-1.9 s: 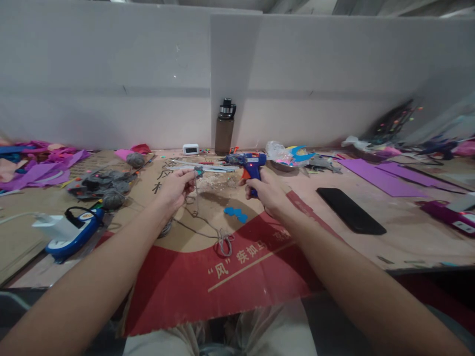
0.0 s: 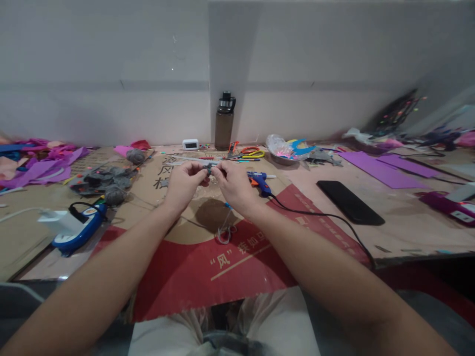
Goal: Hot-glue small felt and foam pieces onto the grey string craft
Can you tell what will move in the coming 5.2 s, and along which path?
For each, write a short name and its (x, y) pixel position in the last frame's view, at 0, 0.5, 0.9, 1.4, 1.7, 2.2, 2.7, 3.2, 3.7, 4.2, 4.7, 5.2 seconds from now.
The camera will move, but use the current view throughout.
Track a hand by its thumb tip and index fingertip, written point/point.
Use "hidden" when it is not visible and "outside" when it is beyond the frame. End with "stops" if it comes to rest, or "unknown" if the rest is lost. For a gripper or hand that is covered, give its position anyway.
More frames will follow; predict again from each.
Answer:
blue hot glue gun: (259, 180) (259, 180) (259, 180) (259, 180) (259, 180) (259, 180) (259, 180) (259, 180) (254, 175) (251, 172) (247, 160) (235, 168)
grey string craft: (209, 169) (208, 170) (210, 172) (212, 180) (208, 176) (214, 177) (195, 166) (169, 154) (186, 158) (190, 159) (199, 165) (203, 168)
left hand: (210, 170)/(208, 171) (208, 173)/(209, 175) (211, 174)/(210, 175) (213, 183)/(213, 180) (205, 180)/(205, 182) (215, 180)/(214, 176) (194, 168)/(195, 169) (171, 154)/(170, 155) (189, 157)/(188, 163) (190, 159)/(189, 166) (200, 165)/(198, 172) (204, 167)/(203, 175)
right hand: (213, 168)/(215, 177) (211, 172)/(215, 177) (214, 170)/(214, 167) (216, 178)/(215, 182) (212, 176)/(211, 175) (218, 174)/(218, 178) (210, 178)/(209, 182) (216, 233)/(213, 243) unknown

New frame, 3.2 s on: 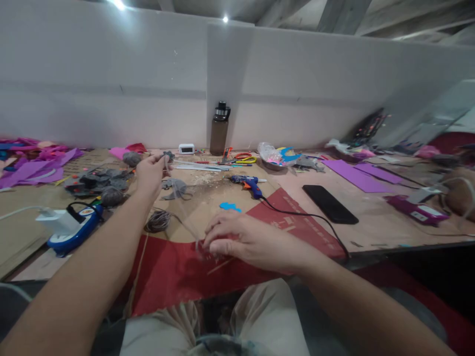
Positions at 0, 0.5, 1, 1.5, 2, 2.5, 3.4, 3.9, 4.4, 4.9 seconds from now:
blue hot glue gun: (249, 183) (246, 179) (244, 176) (241, 164) (231, 171) (231, 173) (229, 174) (230, 173) (245, 176) (251, 184)
grey string craft: (168, 157) (185, 161) (189, 162) (196, 168) (201, 172) (203, 173) (202, 174) (200, 171) stops
left hand: (170, 157)/(169, 158) (188, 161)/(187, 167) (189, 162)/(187, 169) (198, 168)/(195, 175) (201, 170)/(200, 178) (203, 172)/(202, 178) (203, 173)/(203, 178) (201, 170)/(199, 176) (199, 171)/(196, 175) (198, 172)/(200, 170)

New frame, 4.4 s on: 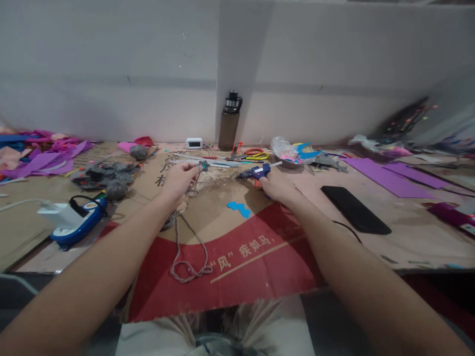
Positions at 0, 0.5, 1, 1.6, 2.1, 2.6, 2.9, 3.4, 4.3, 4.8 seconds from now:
blue hot glue gun: (257, 173) (266, 184) stops
grey string craft: (203, 166) (205, 165) (212, 166) (216, 169) (215, 169) (213, 168) (217, 171) (213, 171) (218, 173) (215, 176)
left hand: (205, 166)/(202, 171) (204, 167)/(207, 165) (214, 169)/(213, 167) (219, 172)/(218, 169) (218, 170)/(217, 169) (214, 167)/(215, 169) (219, 171)/(220, 171) (215, 172)/(216, 173) (216, 175)/(219, 174) (212, 179)/(215, 179)
right hand: (259, 176)/(264, 183) (203, 169)/(216, 166) (219, 167)/(219, 171) (221, 162)/(221, 177) (220, 162)/(222, 178) (218, 170)/(222, 179) (221, 166)/(225, 178) (215, 171)/(219, 181) (224, 172)/(226, 175) (220, 177)/(219, 173)

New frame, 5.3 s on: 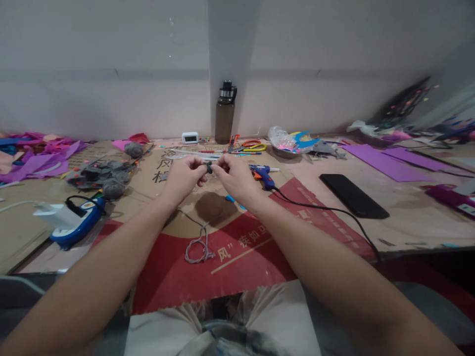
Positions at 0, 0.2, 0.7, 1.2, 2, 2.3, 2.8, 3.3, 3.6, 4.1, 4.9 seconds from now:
blue hot glue gun: (263, 174) (263, 174) (263, 174) (255, 171) (237, 134) (228, 154) (225, 156) (225, 158) (224, 158) (244, 151) (257, 173)
grey string craft: (209, 167) (209, 166) (193, 153) (187, 148) (190, 152) (190, 153) (195, 157) (193, 156) (195, 158) (189, 154) (201, 154)
left hand: (209, 168)/(207, 169) (210, 166)/(210, 169) (191, 154)/(192, 155) (184, 149)/(184, 148) (189, 153)/(185, 157) (190, 155)/(187, 159) (195, 158)/(192, 161) (195, 155)/(189, 160) (197, 158)/(193, 163) (191, 155)/(187, 157) (198, 156)/(198, 158)
right hand: (213, 165)/(216, 171) (215, 161)/(216, 172) (195, 184)/(196, 192) (258, 175)/(265, 177) (232, 157)/(234, 145) (225, 170)/(223, 162) (224, 172)/(221, 163) (225, 172)/(222, 162) (224, 173)/(220, 161) (239, 164)/(240, 161) (204, 162)/(209, 156)

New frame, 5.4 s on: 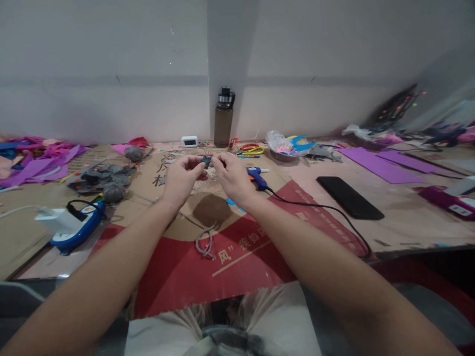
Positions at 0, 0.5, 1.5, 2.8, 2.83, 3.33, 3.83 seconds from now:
left hand: (208, 163)/(206, 161) (210, 165)/(209, 162) (211, 165)/(211, 167) (205, 169)/(205, 170) (205, 169)/(205, 169) (211, 168)/(209, 168) (214, 171)/(213, 166)
right hand: (213, 157)/(213, 167) (212, 160)/(213, 173) (212, 162)/(217, 176) (210, 169)/(213, 172) (210, 169)/(213, 172) (215, 164)/(216, 171) (215, 161)/(216, 172)

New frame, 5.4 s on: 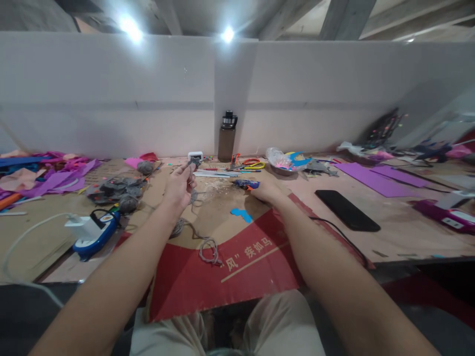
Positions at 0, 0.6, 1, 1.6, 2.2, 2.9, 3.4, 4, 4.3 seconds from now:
blue hot glue gun: (247, 182) (238, 162) (232, 168) (230, 170) (228, 171) (228, 171) (240, 165) (255, 188) (255, 188)
grey string craft: (194, 162) (196, 168) (198, 168) (200, 169) (200, 170) (199, 170) (191, 167) (209, 173) (213, 172)
left hand: (196, 164)/(192, 166) (199, 168)/(195, 172) (201, 169)/(197, 173) (204, 172)/(201, 173) (203, 170)/(200, 173) (203, 170)/(200, 174) (195, 168)/(191, 172) (209, 177)/(209, 174) (211, 176)/(211, 173)

